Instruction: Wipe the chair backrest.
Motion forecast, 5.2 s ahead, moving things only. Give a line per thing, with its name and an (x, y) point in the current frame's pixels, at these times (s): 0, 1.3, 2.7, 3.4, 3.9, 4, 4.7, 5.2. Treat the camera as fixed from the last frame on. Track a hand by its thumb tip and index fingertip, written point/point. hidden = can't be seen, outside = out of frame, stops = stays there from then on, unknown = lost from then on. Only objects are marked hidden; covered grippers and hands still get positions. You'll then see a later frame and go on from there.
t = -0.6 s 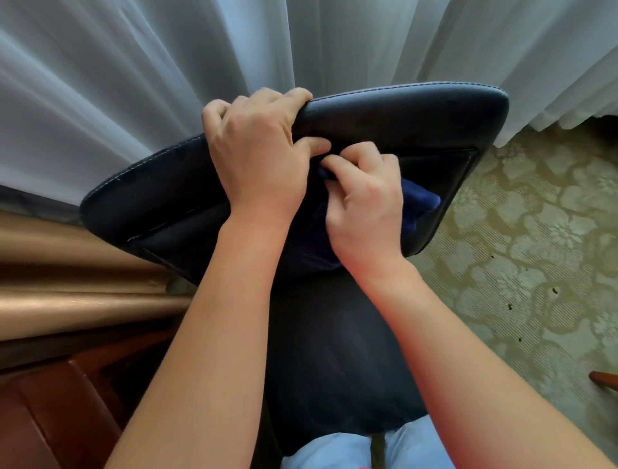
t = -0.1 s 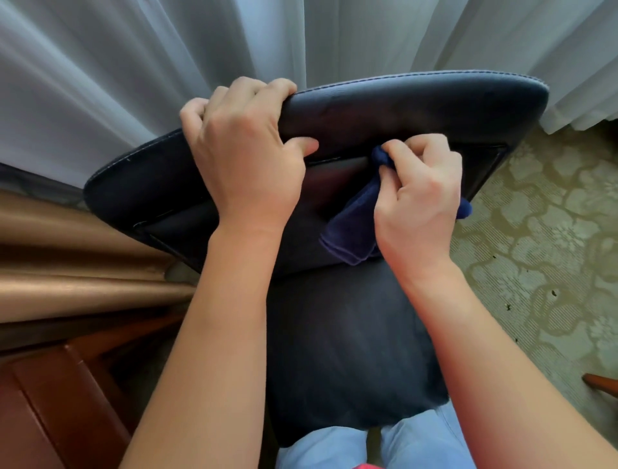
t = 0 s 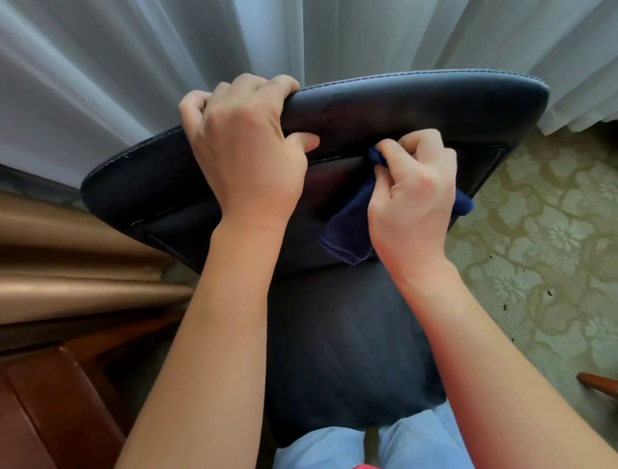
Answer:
dark blue rag: (379, 208) (340, 219) (308, 222) (273, 233) (268, 230) (266, 231) (246, 246) (208, 251)
left hand: (319, 133)/(293, 86) (272, 140)/(237, 106) (224, 151)/(196, 125) (188, 175)/(148, 137) (179, 160)/(159, 141) (177, 160)/(158, 140) (155, 174)/(131, 146) (132, 166)/(131, 145)
right hand: (388, 166)/(379, 153) (346, 172)/(338, 160) (286, 189)/(274, 184) (277, 193)/(269, 174) (224, 207)/(212, 209) (214, 207)/(204, 206) (244, 203)/(234, 196) (162, 226)/(155, 229)

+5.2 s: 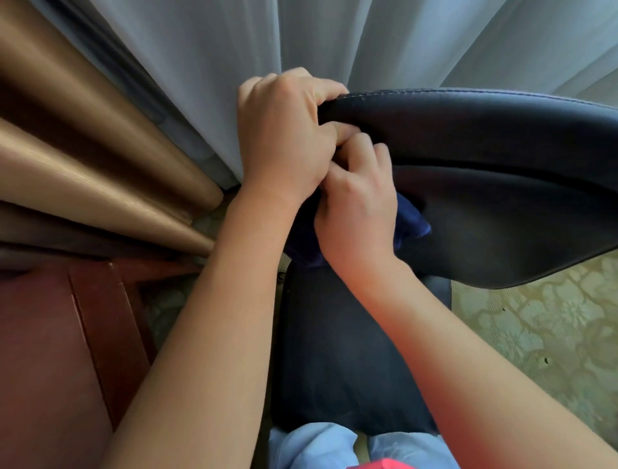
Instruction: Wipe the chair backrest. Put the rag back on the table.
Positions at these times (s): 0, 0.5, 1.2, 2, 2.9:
dark blue rag: (372, 220) (357, 231) (364, 222) outside outside
left hand: (355, 114)/(356, 93) (345, 129)/(333, 108) (374, 120)/(369, 96) outside outside
right hand: (337, 181)/(324, 181) (389, 177)/(376, 162) (387, 179)/(377, 157) outside outside

